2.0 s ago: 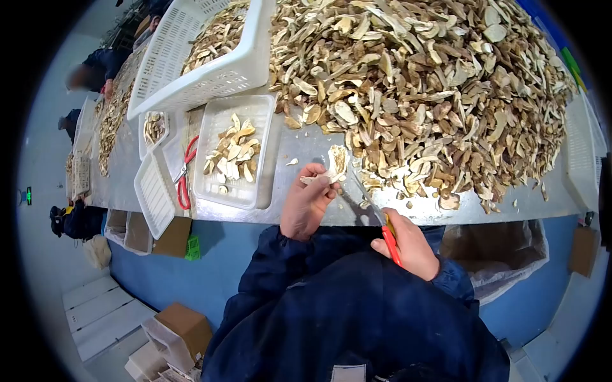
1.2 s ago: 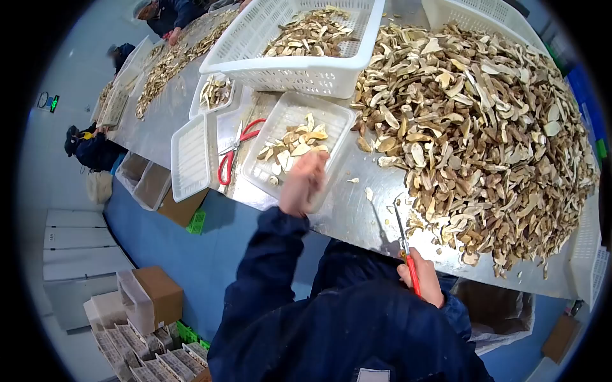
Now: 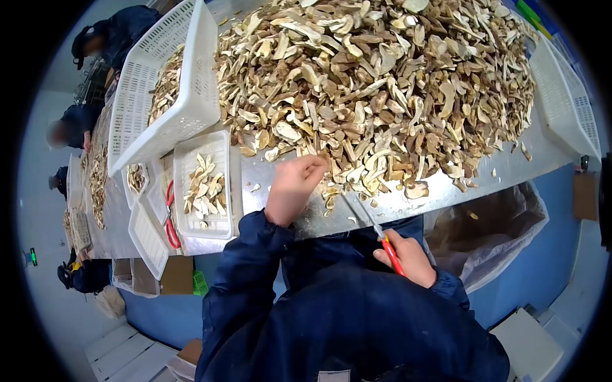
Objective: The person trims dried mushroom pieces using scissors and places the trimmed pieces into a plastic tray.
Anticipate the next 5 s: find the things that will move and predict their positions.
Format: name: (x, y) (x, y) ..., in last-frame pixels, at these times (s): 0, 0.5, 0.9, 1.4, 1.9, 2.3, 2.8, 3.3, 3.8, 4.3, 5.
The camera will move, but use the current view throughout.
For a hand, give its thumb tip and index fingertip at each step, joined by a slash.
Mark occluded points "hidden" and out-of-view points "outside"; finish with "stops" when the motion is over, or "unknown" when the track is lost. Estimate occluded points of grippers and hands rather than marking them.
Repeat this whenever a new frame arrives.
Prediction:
red-handled scissors: (384, 241) (392, 226) (381, 220) (376, 219) (374, 219) (376, 220) (372, 219) (356, 226) (351, 230) (351, 231) (338, 236)
narrow pale mushroom slice: hidden (311, 172) (296, 178) (277, 193) hidden hidden hidden hidden hidden hidden hidden
brown-edged mushroom slice: hidden hidden hidden hidden hidden hidden (279, 180) (292, 187) (295, 197) (302, 197) (294, 214)
left hand: (331, 174)/(330, 165) (310, 185)/(308, 165) (279, 176)/(291, 172) (266, 178)/(274, 181) (264, 169)/(260, 157) (296, 160)/(290, 145) (268, 179)/(282, 156) (293, 193)/(300, 174) (298, 204)/(303, 173) (296, 203)/(298, 190) (298, 214)/(287, 207)
right hand: (373, 254)/(386, 242) (377, 240)/(389, 225) (366, 235)/(379, 219) (361, 237)/(374, 216) (360, 238)/(372, 214) (361, 238)/(374, 216) (357, 237)/(369, 214) (344, 247)/(358, 216) (341, 250)/(355, 221) (339, 247)/(354, 223) (329, 254)/(342, 231)

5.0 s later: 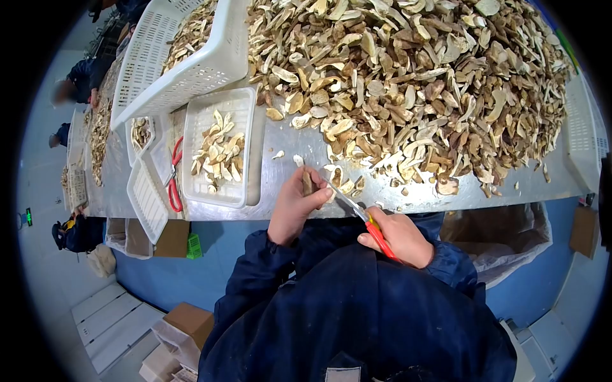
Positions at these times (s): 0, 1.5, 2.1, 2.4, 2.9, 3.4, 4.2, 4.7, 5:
red-handled scissors: (368, 222) (388, 223) (393, 216) (408, 213) (409, 211) (412, 211) (394, 217) (378, 218) (379, 218)
brown-edged mushroom slice: (326, 191) (342, 201) (312, 185) hidden hidden hidden hidden hidden hidden
long tan mushroom slice: hidden hidden hidden hidden (340, 141) (332, 143) (336, 160) (336, 172) (234, 173)
left hand: (332, 192)/(319, 182) (340, 183)/(353, 205) (306, 166)/(323, 174) (341, 138)/(335, 134) (317, 143)/(321, 139) (337, 147)/(331, 143) (330, 160)/(333, 151) (337, 174)/(335, 165) (237, 170)/(235, 167)
right hand: (357, 241)/(371, 217) (376, 252)/(386, 205) (378, 234)/(388, 209) (392, 228)/(403, 203) (392, 224)/(405, 200) (395, 226)/(408, 200) (377, 236)/(391, 208) (362, 235)/(376, 216) (363, 235)/(377, 215)

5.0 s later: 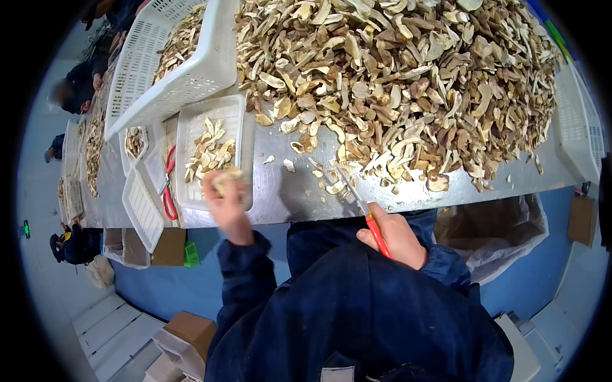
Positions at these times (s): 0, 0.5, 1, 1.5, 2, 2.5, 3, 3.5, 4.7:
red-handled scissors: (369, 218) (396, 208) (399, 207) (402, 206) (399, 204) (398, 206) (377, 209) (383, 207) (408, 198)
small tan mushroom piece: hidden hidden hidden hidden hidden (299, 140) (334, 180) (325, 176) hidden
left hand: (228, 176)/(227, 173) (315, 134)/(309, 127) (298, 160)/(306, 138) (301, 137)/(301, 129) (273, 146)/(282, 145) (305, 136)/(300, 128) (336, 176)/(332, 171) (323, 181)/(319, 177) (225, 162)/(213, 151)
right hand: (354, 235)/(368, 214) (379, 223)/(391, 201) unknown

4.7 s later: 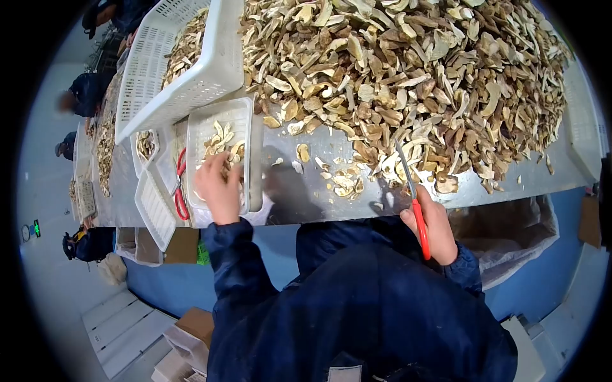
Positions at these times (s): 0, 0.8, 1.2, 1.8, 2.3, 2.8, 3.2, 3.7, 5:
red-handled scissors: (415, 201) (417, 205) (425, 208) (427, 206) (435, 206) (442, 207) (407, 217) (390, 220) (426, 206)
small cream mushroom piece: hidden hidden hidden hidden hidden (379, 160) (372, 166) (358, 177) hidden
left hand: (234, 165)/(222, 154) (338, 167)/(341, 159) (346, 155)/(349, 145) (355, 174)/(360, 168) (359, 171)/(362, 159) (387, 160)/(389, 148) (364, 166)/(362, 161) (353, 176)/(349, 172) (330, 145)/(340, 142)
right hand: (397, 214)/(410, 188) (399, 219)/(412, 194) (408, 221)/(421, 196) (408, 219)/(422, 195) (418, 217)/(431, 196) (425, 218)/(439, 198) (393, 237)/(408, 205) (378, 240)/(392, 208) (410, 220)/(420, 202)

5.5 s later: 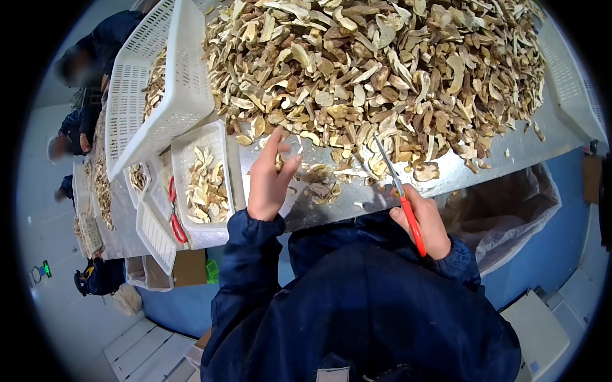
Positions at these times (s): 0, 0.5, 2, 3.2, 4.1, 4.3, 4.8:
red-handled scissors: (404, 198) (409, 199) (364, 211) (421, 194) (429, 209) (431, 211) (440, 201)
broad cream mushroom piece: hidden hidden hidden hidden (313, 172) (320, 191) hidden
left hand: (293, 156)/(285, 135) (303, 150)/(304, 142) (316, 182)/(319, 179) (315, 172)/(322, 164) (307, 174)/(321, 172) (303, 180)/(325, 167) (351, 150)/(340, 140)
right hand: (386, 213)/(399, 197) (392, 213)/(406, 200) (352, 230)/(370, 205) (403, 205)/(412, 193) (413, 224)/(423, 212) (415, 226)/(425, 214) (425, 213)/(434, 203)

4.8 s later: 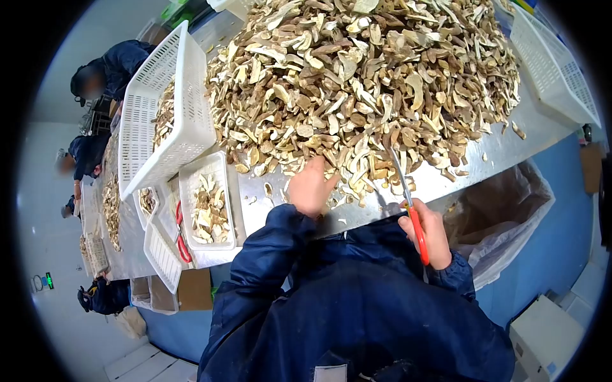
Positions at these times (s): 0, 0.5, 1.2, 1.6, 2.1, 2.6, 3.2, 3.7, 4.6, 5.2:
red-handled scissors: (411, 207) (388, 203) (349, 217) (351, 217) (346, 218) (346, 225) (377, 205) (379, 204) (377, 206) (358, 216)
long pale mushroom slice: hidden (295, 179) (294, 200) (298, 200) (306, 195) hidden hidden hidden hidden hidden
left hand: (332, 172)/(322, 164) (303, 185)/(314, 179) (295, 188)/(308, 187) (297, 189)/(308, 184) (303, 200)/(311, 204) (270, 203)/(277, 205) (304, 185)/(308, 177) (294, 174)/(302, 175) (309, 174)/(304, 169) (307, 189)/(308, 181)
right hand: (397, 219)/(407, 210) (373, 216)/(386, 204) (338, 239)/(351, 201) (342, 235)/(357, 203) (336, 238)/(349, 197) (333, 241)/(350, 220) (360, 220)/(376, 199) (362, 219)/(379, 197) (361, 219)/(377, 201) (345, 237)/(362, 205)

